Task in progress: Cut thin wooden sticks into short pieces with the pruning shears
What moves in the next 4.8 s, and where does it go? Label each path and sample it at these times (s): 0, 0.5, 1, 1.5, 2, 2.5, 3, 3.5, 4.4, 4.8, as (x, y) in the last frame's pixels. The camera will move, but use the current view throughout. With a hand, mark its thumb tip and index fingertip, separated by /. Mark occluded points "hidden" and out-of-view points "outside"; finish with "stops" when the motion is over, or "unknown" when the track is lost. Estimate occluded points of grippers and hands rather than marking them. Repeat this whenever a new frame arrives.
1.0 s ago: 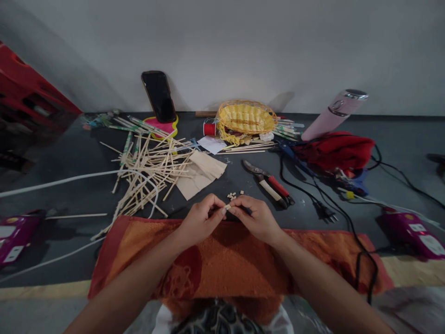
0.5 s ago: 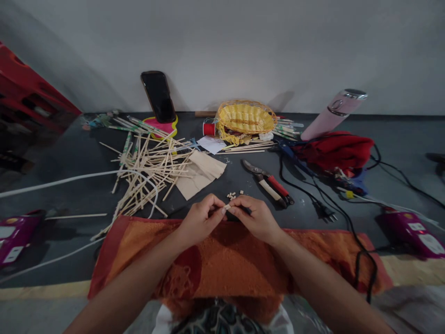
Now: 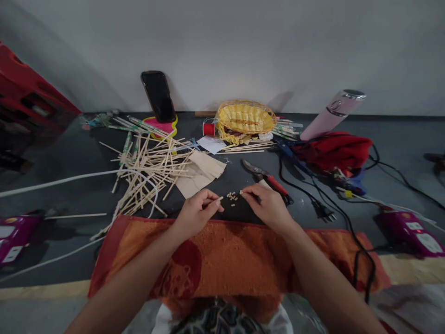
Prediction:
red-handled pruning shears: (267, 180) (267, 180) (269, 180) (283, 167) (235, 193) (235, 194) (235, 197) stops
short thin wooden stick: (220, 199) (220, 197) (217, 195) (214, 190) (209, 190) hidden hidden hidden hidden hidden
left hand: (220, 202)/(219, 203) (219, 199)/(221, 201) (218, 196)/(218, 200) (214, 192)/(213, 195) (210, 193)/(210, 197) (214, 198)/(213, 202) (213, 197)/(212, 202) (213, 198)/(212, 204) stops
right hand: (244, 194)/(241, 195) (252, 190)/(247, 188) (266, 180)/(269, 182) (266, 185)/(264, 173) (248, 208)/(235, 196) (247, 209)/(235, 198) (243, 208)/(234, 182) stops

